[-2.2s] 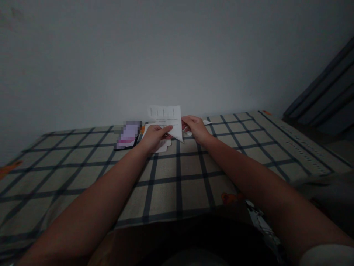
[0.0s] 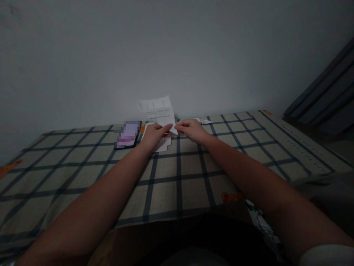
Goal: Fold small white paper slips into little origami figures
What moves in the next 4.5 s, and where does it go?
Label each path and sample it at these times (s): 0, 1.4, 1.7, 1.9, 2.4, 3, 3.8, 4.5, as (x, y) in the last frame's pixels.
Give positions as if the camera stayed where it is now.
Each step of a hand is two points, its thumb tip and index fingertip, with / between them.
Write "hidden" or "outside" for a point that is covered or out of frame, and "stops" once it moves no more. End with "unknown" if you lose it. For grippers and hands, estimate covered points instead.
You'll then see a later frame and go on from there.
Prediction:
white printed paper slip: (161, 113) (162, 110) (162, 110) (161, 110) (152, 113) (151, 114) (153, 116) (155, 117)
left hand: (173, 126)/(171, 128) (177, 130)/(174, 134) (176, 131)/(172, 135) (177, 132)/(173, 136) (174, 128)/(172, 134) (171, 125)/(168, 131) (173, 127)/(168, 129) (173, 128)/(169, 129)
right hand: (175, 127)/(175, 130) (176, 128)/(175, 127) (176, 129)/(175, 128) (176, 129)/(174, 128) (175, 130)/(175, 132) (173, 132)/(175, 136) (174, 130)/(176, 135) (175, 130)/(180, 137)

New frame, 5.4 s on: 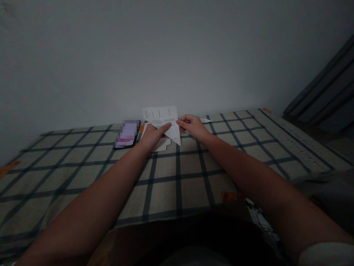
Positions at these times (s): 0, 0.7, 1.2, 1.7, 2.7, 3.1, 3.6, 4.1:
white printed paper slip: (165, 120) (165, 120) (166, 121) (166, 121) (173, 117) stops
left hand: (171, 124)/(170, 120) (171, 125)/(170, 120) (172, 126)/(171, 121) (172, 126)/(170, 121) (171, 123)/(170, 126) (168, 122)/(169, 123) (165, 122)/(166, 119) (163, 120)/(165, 117)
right hand: (176, 122)/(179, 124) (176, 120)/(178, 125) (177, 120)/(178, 124) (177, 119)/(179, 125) (181, 116)/(183, 120) stops

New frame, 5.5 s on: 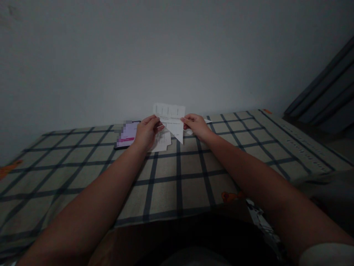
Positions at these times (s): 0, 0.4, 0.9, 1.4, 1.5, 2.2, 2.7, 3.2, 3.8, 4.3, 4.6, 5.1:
white printed paper slip: (172, 119) (172, 120) (171, 121) (172, 119) (171, 119) (169, 115) (167, 113) (168, 111) (169, 109) (166, 108) (160, 104) (150, 117)
left hand: (161, 120)/(160, 120) (159, 119)/(158, 120) (158, 118)/(155, 118) (165, 119)/(166, 121) (172, 124)/(170, 127) (169, 122)/(168, 126) (173, 125)/(170, 132) (175, 127)/(171, 133) (176, 128)/(173, 134) (176, 128)/(174, 133) (174, 126)/(172, 131) (173, 128)/(172, 136)
right hand: (180, 118)/(183, 123) (180, 119)/(183, 123) (180, 120)/(183, 124) (180, 119)/(183, 123) (180, 119)/(182, 123) (178, 122)/(178, 126) (176, 125)/(176, 128) (176, 124)/(178, 127) (177, 126)/(176, 128) (176, 127)/(176, 128) (174, 129)/(174, 132) (176, 129)/(177, 132)

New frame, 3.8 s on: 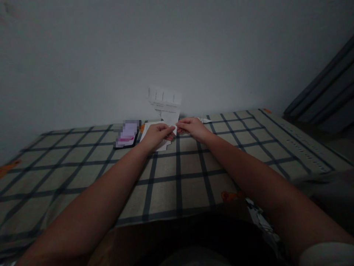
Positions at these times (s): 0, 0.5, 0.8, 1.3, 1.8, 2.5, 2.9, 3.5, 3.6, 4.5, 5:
white printed paper slip: (168, 108) (166, 107) (160, 104) (149, 116) (151, 117) (148, 116) (156, 115) (170, 121) stops
left hand: (176, 128)/(173, 134) (176, 128)/(173, 133) (174, 125)/(172, 131) (172, 128)/(171, 135) (174, 128)/(171, 137) (173, 127)/(170, 137) (166, 121)/(168, 131) (171, 125)/(169, 138) (172, 127)/(171, 137) (172, 125)/(171, 128) (165, 120)/(165, 123)
right hand: (176, 125)/(176, 127) (176, 126)/(176, 128) (174, 129)/(174, 131) (176, 128)/(177, 131) (174, 131)/(175, 133) (174, 128)/(177, 135) (177, 126)/(180, 132) (179, 119)/(181, 125) (179, 120)/(181, 125) (178, 122)/(179, 124) (178, 122)/(179, 124)

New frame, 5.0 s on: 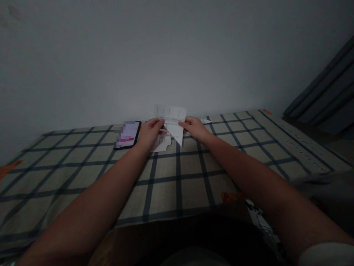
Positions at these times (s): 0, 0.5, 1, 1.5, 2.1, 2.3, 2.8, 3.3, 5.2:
white printed paper slip: (173, 121) (170, 126) (177, 150) (176, 153) (175, 148) (175, 146) (174, 145) (175, 144) (187, 127)
left hand: (165, 121)/(165, 124) (158, 118)/(159, 120) (173, 132)/(172, 137) (176, 137)/(173, 141) (175, 133)/(175, 137) (174, 132)/(174, 136) (174, 133)/(173, 138) (173, 133)/(172, 137) (171, 131)/(173, 132)
right hand: (179, 123)/(179, 125) (175, 128)/(175, 129) (175, 128)/(174, 129) (177, 136)/(175, 136) (177, 128)/(176, 129) (177, 127)/(177, 127) (177, 130)/(175, 127) (178, 128)/(178, 127) (189, 111)/(189, 112)

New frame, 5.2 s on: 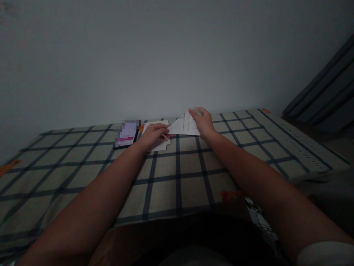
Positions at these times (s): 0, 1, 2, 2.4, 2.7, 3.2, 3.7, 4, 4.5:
white printed paper slip: (186, 126) (170, 113) (174, 116) (177, 114) (177, 111) (178, 111) (177, 111) (173, 114) (171, 115)
left hand: (170, 130)/(172, 131) (166, 120)/(164, 121) (167, 125)/(168, 117) (167, 120)/(168, 123) (166, 119)/(167, 121) (168, 120)/(170, 124) (172, 128)/(168, 117) (174, 128)/(173, 128) (174, 128)/(174, 130)
right hand: (189, 110)/(189, 111) (181, 115)/(183, 121) (181, 121)/(181, 115) (183, 115)/(186, 117) (183, 115)/(183, 115) (186, 111)/(190, 114) (185, 114)/(188, 110) (182, 114)/(185, 108) (177, 119)/(178, 122)

